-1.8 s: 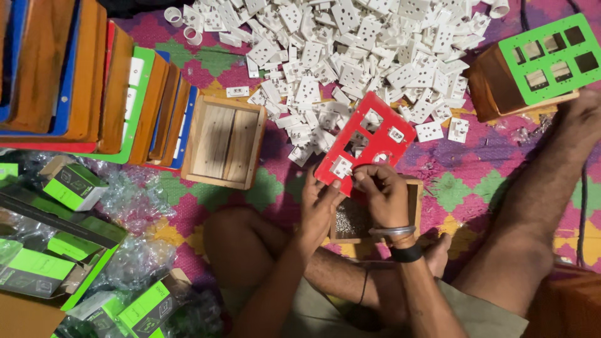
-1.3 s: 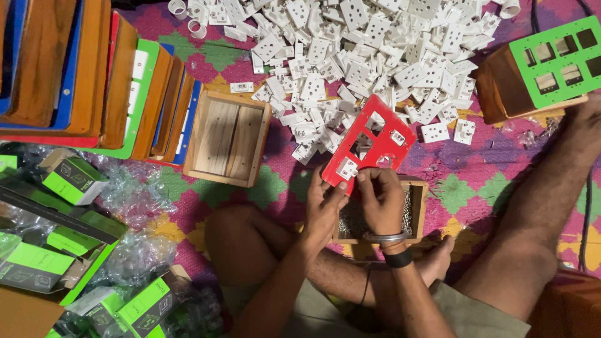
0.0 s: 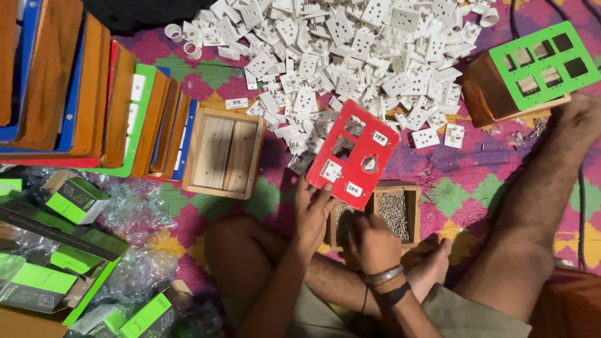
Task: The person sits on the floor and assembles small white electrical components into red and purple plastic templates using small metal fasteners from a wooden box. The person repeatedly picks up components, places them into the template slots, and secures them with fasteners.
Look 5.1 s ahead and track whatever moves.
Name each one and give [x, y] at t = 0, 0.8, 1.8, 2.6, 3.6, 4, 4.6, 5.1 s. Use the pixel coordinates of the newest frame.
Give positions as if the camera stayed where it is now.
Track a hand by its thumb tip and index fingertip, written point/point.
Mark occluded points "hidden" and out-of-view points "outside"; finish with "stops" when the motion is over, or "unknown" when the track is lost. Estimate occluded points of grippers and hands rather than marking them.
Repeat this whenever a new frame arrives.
red plastic switchboard plate: [353, 154] [355, 159] [376, 170] [377, 162] [415, 176] [364, 172] [312, 148] [313, 146]
left hand: [329, 184]/[320, 166] [332, 189]/[326, 172] [349, 200]/[347, 180] [345, 206]/[345, 181] [357, 213]/[375, 199] [314, 178]/[335, 164] [268, 162]/[286, 145] [272, 159]/[288, 146]
right hand: [350, 228]/[358, 227] [354, 235]/[357, 231] [359, 185]/[357, 181] [352, 183]/[359, 182] [431, 182]/[420, 190] [386, 203]/[373, 201] [417, 133]/[419, 120] [379, 120]/[384, 104]

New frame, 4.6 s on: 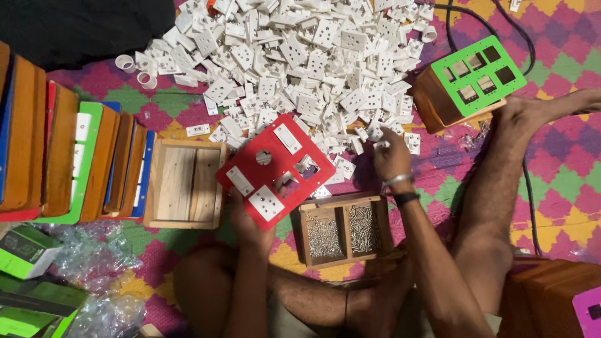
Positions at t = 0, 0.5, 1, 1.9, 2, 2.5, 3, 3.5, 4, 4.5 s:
red plastic switchboard plate: [276, 172] [277, 169] [309, 180] [265, 173] [262, 171] [278, 171] [313, 191] [317, 196] [320, 198] [318, 229]
white rectangular switch: hidden hidden [360, 180] [274, 190] [270, 188] [286, 187] [317, 211] [320, 216] [322, 218] [320, 247]
white rectangular switch: hidden hidden hidden hidden hidden [343, 110] [353, 198] [327, 211] [333, 212] [331, 240]
left hand: [231, 191]/[250, 171] [236, 186]/[252, 171] [268, 193]/[284, 180] [226, 194]/[237, 178] [222, 193]/[234, 175] [238, 184]/[250, 169] [273, 198]/[284, 184] [277, 204]/[290, 189] [285, 200]/[306, 183] unknown
right hand: [376, 146]/[377, 134] [340, 136]/[342, 121] [373, 185]/[373, 185] [353, 136]/[352, 141] [336, 121]/[338, 118] [339, 115]/[355, 94] [356, 205]/[362, 182] [332, 224]/[335, 208] [561, 82]/outside outside

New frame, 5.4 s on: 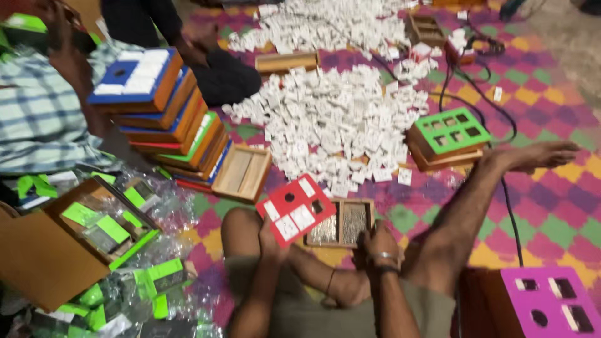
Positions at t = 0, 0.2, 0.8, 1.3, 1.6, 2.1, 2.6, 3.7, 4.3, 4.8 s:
red plastic switchboard plate: [297, 208] [292, 210] [301, 197] [323, 199] [315, 204] [309, 200] [314, 203] [318, 206] [312, 200] [309, 203]
white rectangular switch: [299, 220] [294, 220] [303, 207] [326, 212] [317, 216] [313, 211] [317, 214] [322, 215] [315, 209] [313, 212]
white rectangular switch: [306, 215] [302, 215] [310, 203] [333, 209] [323, 213] [319, 208] [323, 210] [329, 212] [322, 205] [320, 208]
left hand: [265, 205]/[280, 192] [261, 207]/[276, 193] [270, 196]/[286, 185] [294, 196]/[307, 187] [285, 201]/[298, 194] [282, 198]/[294, 189] [288, 198]/[297, 191] [291, 200]/[307, 195] [281, 199]/[297, 191] [281, 199]/[294, 191]
right hand: [405, 189]/[427, 189] [357, 229]/[368, 223] [353, 217]/[355, 210] [349, 227]/[350, 225] [345, 226]/[346, 221] [353, 210]/[353, 203] [337, 219]/[334, 217] [334, 216]/[332, 216] [334, 216]/[337, 222] [345, 225]/[345, 224]

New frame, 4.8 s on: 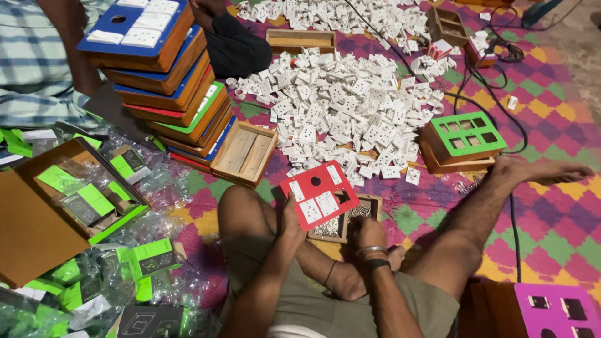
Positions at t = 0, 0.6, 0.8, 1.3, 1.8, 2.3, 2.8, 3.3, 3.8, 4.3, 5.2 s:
red plastic switchboard plate: [319, 194] [323, 197] [325, 197] [326, 196] [326, 197] [328, 197] [322, 191] [327, 197] [329, 197] [344, 207] [343, 205]
white rectangular switch: [323, 205] [327, 206] [327, 206] [329, 207] [329, 208] [330, 207] [326, 201] [329, 207] [332, 207] [343, 220] [343, 218]
white rectangular switch: [331, 201] [334, 204] [336, 204] [337, 204] [337, 204] [338, 205] [333, 198] [337, 204] [340, 205] [351, 219] [351, 215]
left hand: [290, 187]/[303, 180] [297, 188]/[310, 181] [298, 187]/[310, 180] [298, 187]/[308, 181] [299, 189]/[308, 184] [298, 192]/[309, 186] [292, 188]/[307, 181] [298, 189]/[307, 181] [302, 189]/[311, 182] [319, 195]/[326, 188] [316, 197]/[324, 190]
right hand: [354, 222]/[354, 220] [352, 219]/[355, 216] [357, 214]/[361, 214] [341, 215]/[340, 216] [340, 216]/[337, 215] [335, 216]/[342, 222] [355, 223]/[354, 220] [353, 226]/[354, 223] [376, 205]/[377, 206] [357, 211]/[355, 210] [355, 208]/[354, 215]

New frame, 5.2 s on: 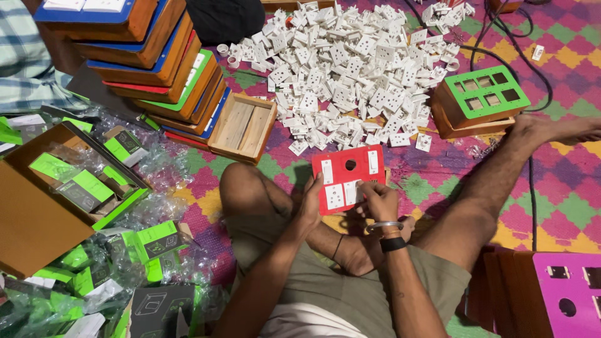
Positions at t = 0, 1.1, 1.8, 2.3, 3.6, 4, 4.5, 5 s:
left hand: [319, 172]/[328, 164] [319, 175]/[328, 167] [321, 175]/[331, 168] [324, 177]/[331, 169] [311, 170]/[318, 161] [320, 173]/[328, 166] [317, 175]/[326, 169] [319, 175]/[316, 167]
right hand: [362, 182]/[361, 190] [360, 183]/[361, 191] [362, 182]/[362, 191] [362, 183]/[363, 193] [363, 188]/[361, 184] [352, 189]/[352, 186] [348, 188]/[353, 188] [371, 180]/[370, 179]

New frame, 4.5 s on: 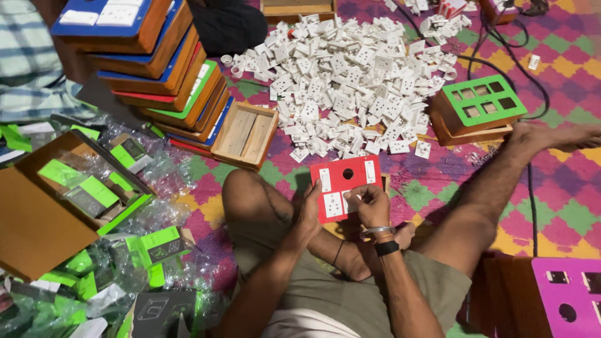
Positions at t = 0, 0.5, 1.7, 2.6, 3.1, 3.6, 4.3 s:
red plastic switchboard plate: [347, 188] [340, 187] [328, 186] [326, 185] [357, 190] [344, 205] [305, 186]
white rectangular switch: [346, 203] [338, 201] [328, 200] [326, 200] [353, 199] [340, 193] [294, 180]
white rectangular switch: [349, 196] [348, 199] [337, 197] [334, 198] [361, 194] [347, 186] [298, 173]
left hand: [318, 181]/[326, 175] [320, 180]/[316, 173] [323, 188]/[309, 175] [321, 191]/[318, 176] [353, 229]/[339, 180] [344, 216]/[341, 187] [305, 200]/[297, 185]
right hand: [348, 194]/[353, 193] [370, 186]/[369, 185] [331, 211]/[368, 174] [330, 211]/[362, 171] [391, 182]/[388, 173] [362, 150]/[363, 147] [332, 202]/[333, 205]

